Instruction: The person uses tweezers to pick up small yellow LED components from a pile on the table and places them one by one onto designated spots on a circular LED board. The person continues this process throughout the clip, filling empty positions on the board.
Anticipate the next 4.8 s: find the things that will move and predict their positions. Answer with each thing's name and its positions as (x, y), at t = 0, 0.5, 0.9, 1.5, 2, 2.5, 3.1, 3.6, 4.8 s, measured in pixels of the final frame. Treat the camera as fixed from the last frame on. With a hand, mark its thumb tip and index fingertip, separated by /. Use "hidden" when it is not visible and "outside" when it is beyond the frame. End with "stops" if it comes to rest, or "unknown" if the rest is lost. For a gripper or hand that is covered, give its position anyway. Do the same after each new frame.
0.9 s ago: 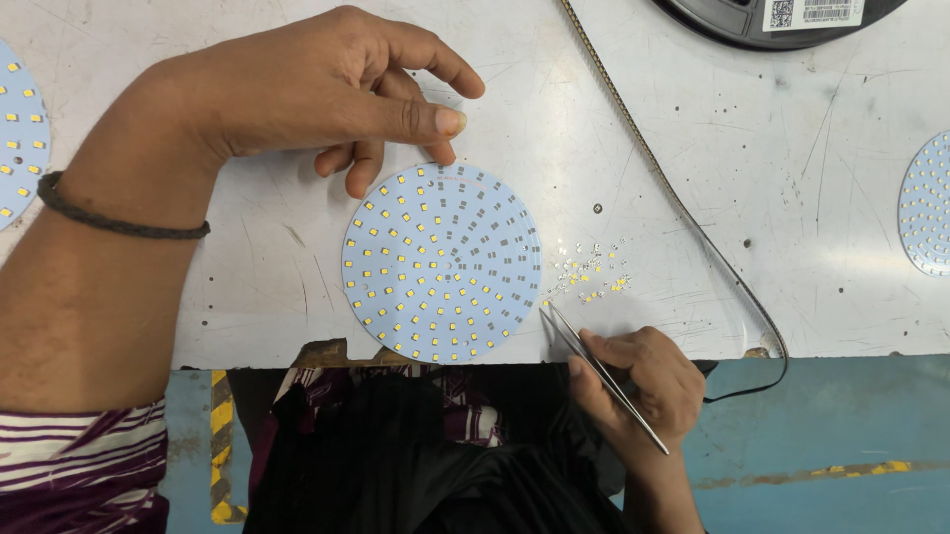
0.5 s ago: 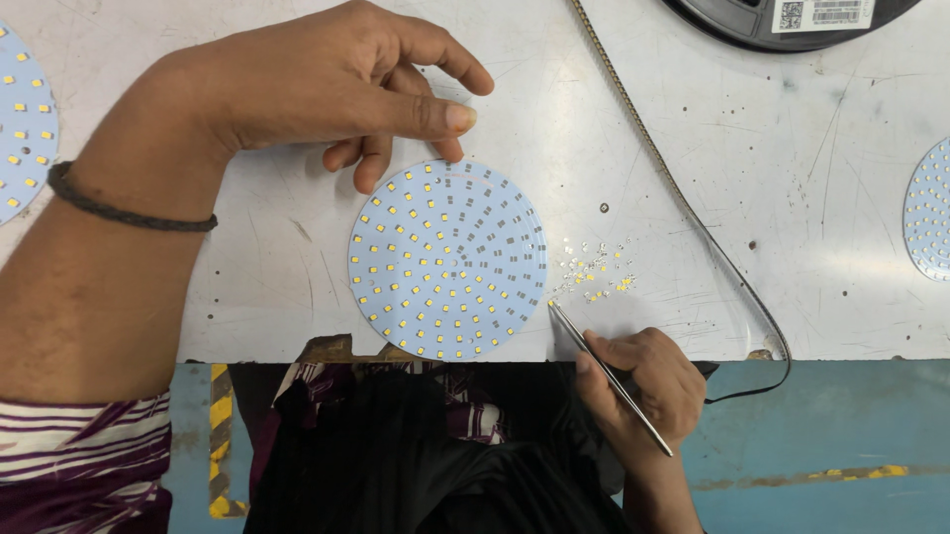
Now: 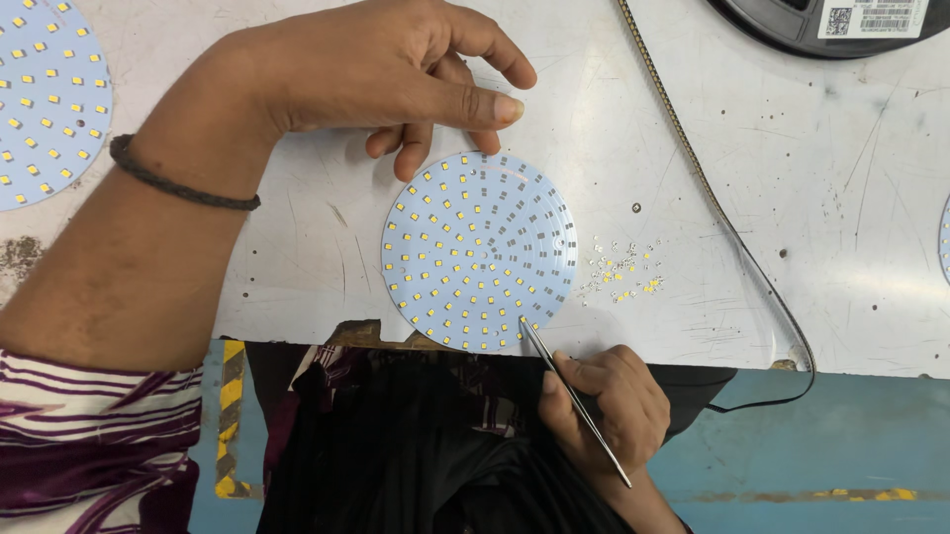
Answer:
metal tweezers: (576, 402) (617, 417) (680, 388) (676, 381) (671, 381) (616, 395) (623, 381) (690, 380) (688, 378)
small yellow LED chip: hidden hidden (619, 297) (619, 297) (623, 299) (545, 323) (533, 331) stops
left hand: (511, 113)/(514, 84) (500, 112)/(515, 77) (501, 113)/(516, 75) (503, 115)/(516, 79) (501, 117)/(516, 79) (496, 114)/(512, 83) (492, 120)/(508, 86) (503, 117)/(517, 87) (500, 120)/(516, 87)
right hand: (547, 364)/(567, 365) (585, 375)/(605, 373) (651, 345)/(671, 352) (647, 340)/(673, 357) (644, 343)/(668, 356) (580, 362)/(602, 357) (580, 360)/(605, 348) (650, 353)/(675, 349) (647, 348)/(672, 344)

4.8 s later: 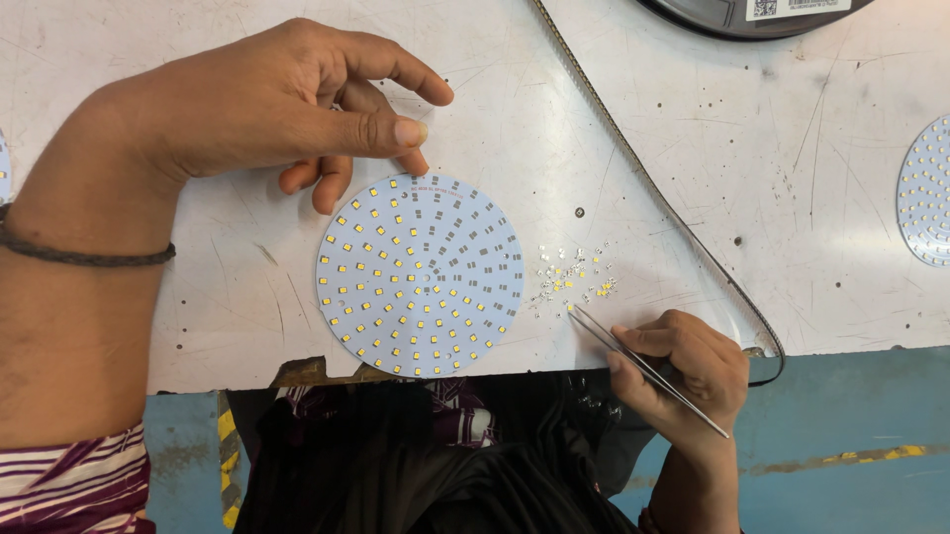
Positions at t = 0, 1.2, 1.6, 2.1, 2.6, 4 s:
metal tweezers: (649, 372) (601, 375) (645, 351) (648, 360) (651, 355) (600, 351)
small yellow LED chip: hidden hidden hidden hidden (577, 286) (507, 308)
right hand: (606, 346)/(630, 340) (558, 355)/(581, 349) (607, 327)/(627, 320) (605, 336)/(627, 329) (606, 323)/(633, 326) (553, 343)/(570, 324)

